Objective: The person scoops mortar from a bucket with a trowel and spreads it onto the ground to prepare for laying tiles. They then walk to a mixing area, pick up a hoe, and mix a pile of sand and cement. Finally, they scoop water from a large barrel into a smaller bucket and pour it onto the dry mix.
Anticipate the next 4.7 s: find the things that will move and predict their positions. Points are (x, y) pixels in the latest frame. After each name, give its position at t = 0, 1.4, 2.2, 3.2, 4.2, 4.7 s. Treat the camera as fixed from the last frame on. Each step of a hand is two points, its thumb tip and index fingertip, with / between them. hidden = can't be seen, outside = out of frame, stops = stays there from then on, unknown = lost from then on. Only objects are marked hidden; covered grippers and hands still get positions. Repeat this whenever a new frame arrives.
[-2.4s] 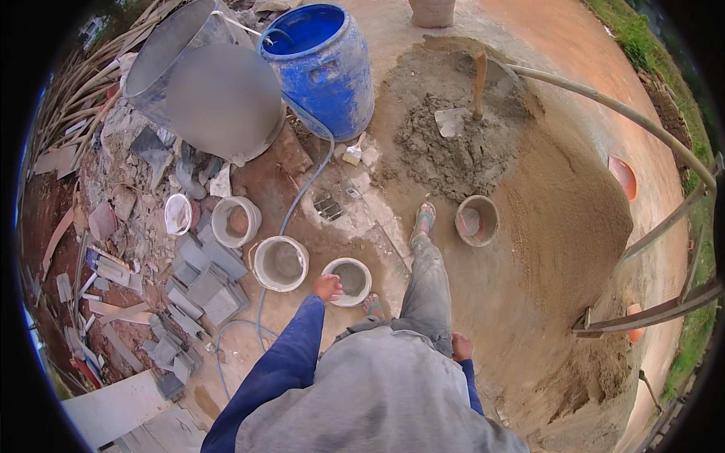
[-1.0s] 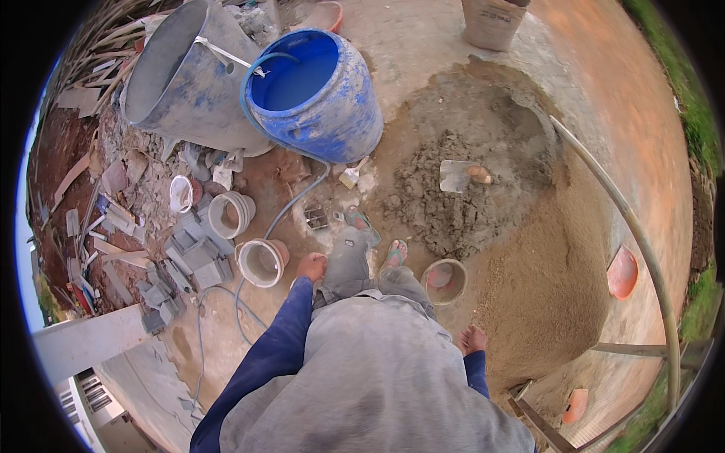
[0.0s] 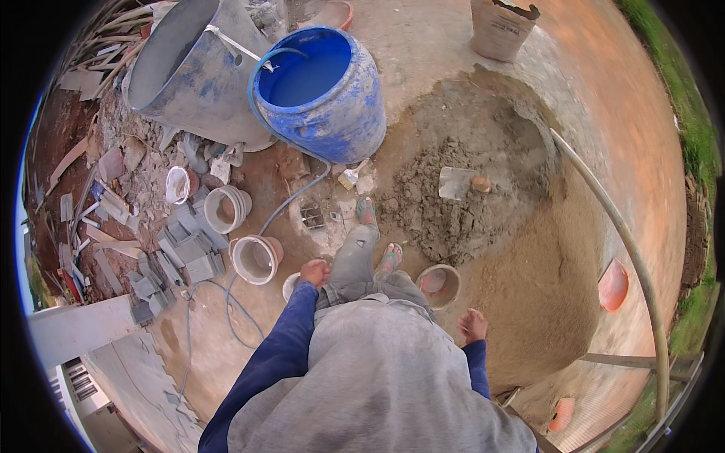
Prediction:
long bamboo pole: (634, 251) (634, 251) (634, 251) (634, 251) (634, 251) (627, 306)
left hand: (324, 263)/(325, 263) (310, 260)/(313, 270) (424, 174)/(419, 180) (445, 68)/(436, 78) (489, 71)/(482, 74) (564, 126)/(556, 125)
right hand: (472, 310)/(468, 309) (454, 291)/(449, 298) (413, 326)/(407, 327) (500, 217)/(486, 223) (633, 236)/(617, 261) (634, 280)/(621, 297)

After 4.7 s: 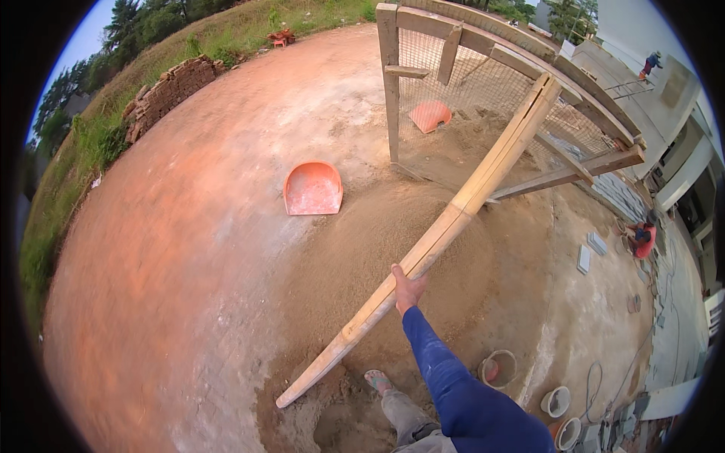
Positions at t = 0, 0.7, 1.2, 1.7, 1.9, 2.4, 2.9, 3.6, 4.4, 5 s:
long bamboo pole: (428, 248) (363, 279) (416, 218) (424, 206) (435, 199) (440, 202) (435, 194) (412, 189) (335, 144) (330, 145)
left hand: (324, 449)/(326, 449) (306, 437)/(307, 436) (307, 405)/(304, 403) (376, 301)/(344, 271) (428, 247)/(407, 205) (426, 235)/(417, 203) (424, 235)/(414, 200) (395, 236)/(383, 202) (337, 178)/(321, 151) (331, 180)/(313, 155)
right hand: (395, 266)/(420, 261) (392, 231)/(415, 226) (383, 238)/(409, 233) (540, 123)/(555, 119) (564, 99)/(573, 79) (561, 87)/(566, 71) (554, 74)/(555, 66) (542, 75)/(556, 67) (540, 72)/(554, 61) (551, 80)/(553, 60)

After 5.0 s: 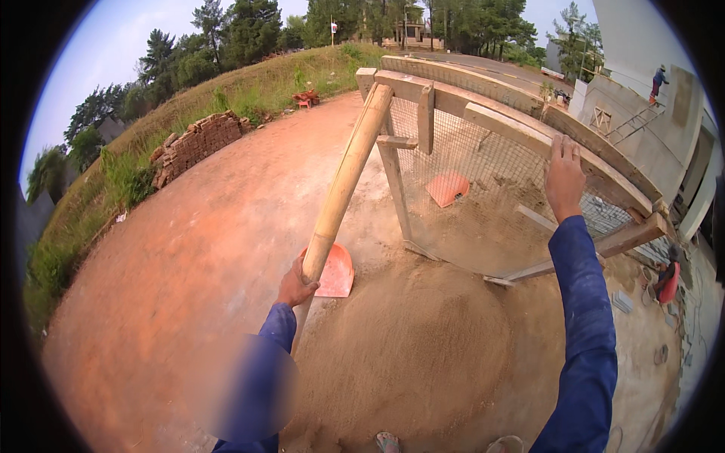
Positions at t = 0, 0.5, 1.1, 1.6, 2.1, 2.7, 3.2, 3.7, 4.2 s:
long bamboo pole: (318, 249) (266, 425) stops
left hand: (317, 287)/(301, 258) (273, 394)/(261, 382) outside unknown
right hand: (558, 164)/(559, 137) (540, 276)/(560, 253) outside outside outside outside outside outside outside

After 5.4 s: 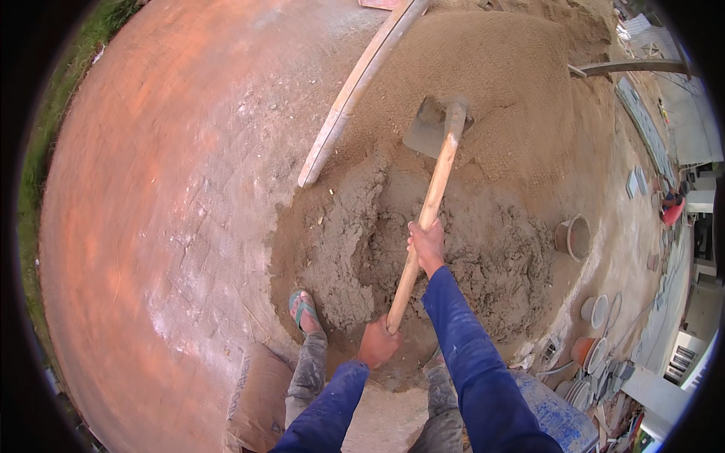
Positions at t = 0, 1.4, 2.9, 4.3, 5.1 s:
wooden-handled hoe: (434, 198) (451, 248) (417, 198) (462, 219) (438, 283)
left hand: (398, 332)/(393, 323) (405, 378)/(399, 371) (375, 312)/(367, 304) (423, 314)/(415, 306) (396, 406)/(387, 401)
right hand: (411, 223)/(421, 223) (424, 281)/(437, 282) (412, 196)/(406, 207) (458, 213)/(451, 224) (423, 306)/(421, 313)

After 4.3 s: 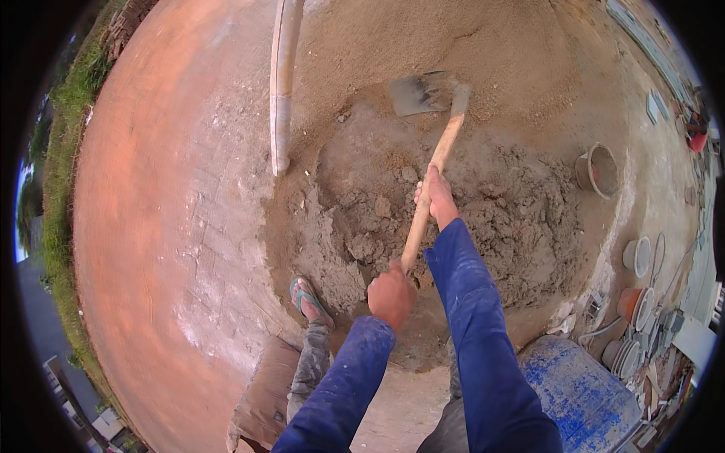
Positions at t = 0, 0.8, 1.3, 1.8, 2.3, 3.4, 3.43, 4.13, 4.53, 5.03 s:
wooden-handled hoe: (434, 172) (422, 252) (411, 259) (376, 210) (349, 232) (495, 304) (495, 312) (521, 325) (500, 323) (353, 232)
left hand: (405, 290)/(394, 281) (393, 396)/(383, 390) (392, 397)/(381, 387) (359, 357)/(348, 349) (363, 360)/(353, 356) (425, 400)/(416, 394) (424, 397)/(416, 391) (423, 434)/(416, 430) (427, 434)/(420, 431) (339, 369)/(330, 363)
right hand: (431, 167)/(429, 180) (403, 280)/(406, 289) (402, 277)/(404, 288) (364, 226)/(370, 238) (344, 236)/(352, 246) (437, 359)/(434, 362) (438, 356)/(435, 358) (477, 357)/(480, 361) (462, 350)/(469, 351) (347, 232)/(354, 239)

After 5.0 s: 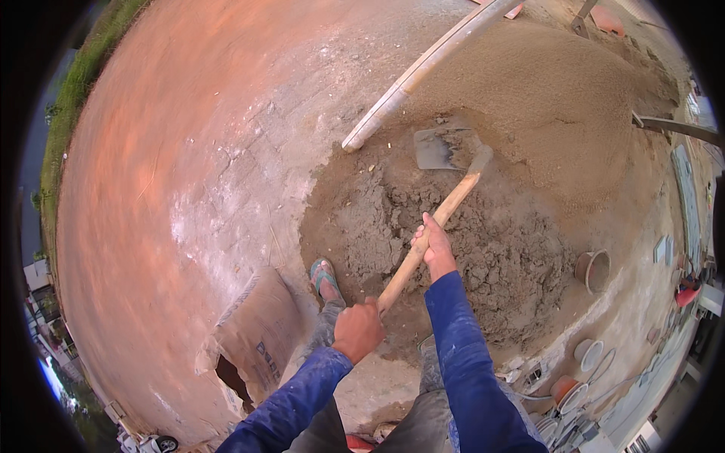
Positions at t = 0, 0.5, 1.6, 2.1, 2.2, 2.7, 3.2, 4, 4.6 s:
wooden-handled hoe: (439, 217) (380, 230) (546, 360) (532, 340) (527, 358) (424, 312) (414, 301) (542, 376) (534, 338)
left hand: (376, 322)/(369, 315) (323, 313)/(319, 301) outside (407, 372)/(404, 368) (406, 390)/(403, 385) outside/(372, 447) (401, 403)/(393, 399) outside (411, 363)/(407, 357)
right hand: (425, 214)/(425, 222) (380, 220)/(380, 229) (553, 300)/(549, 304) (531, 333)/(535, 333) (541, 344)/(544, 345) (418, 291)/(424, 290) (413, 278)/(426, 273) (519, 329)/(521, 329) (526, 333)/(528, 334)

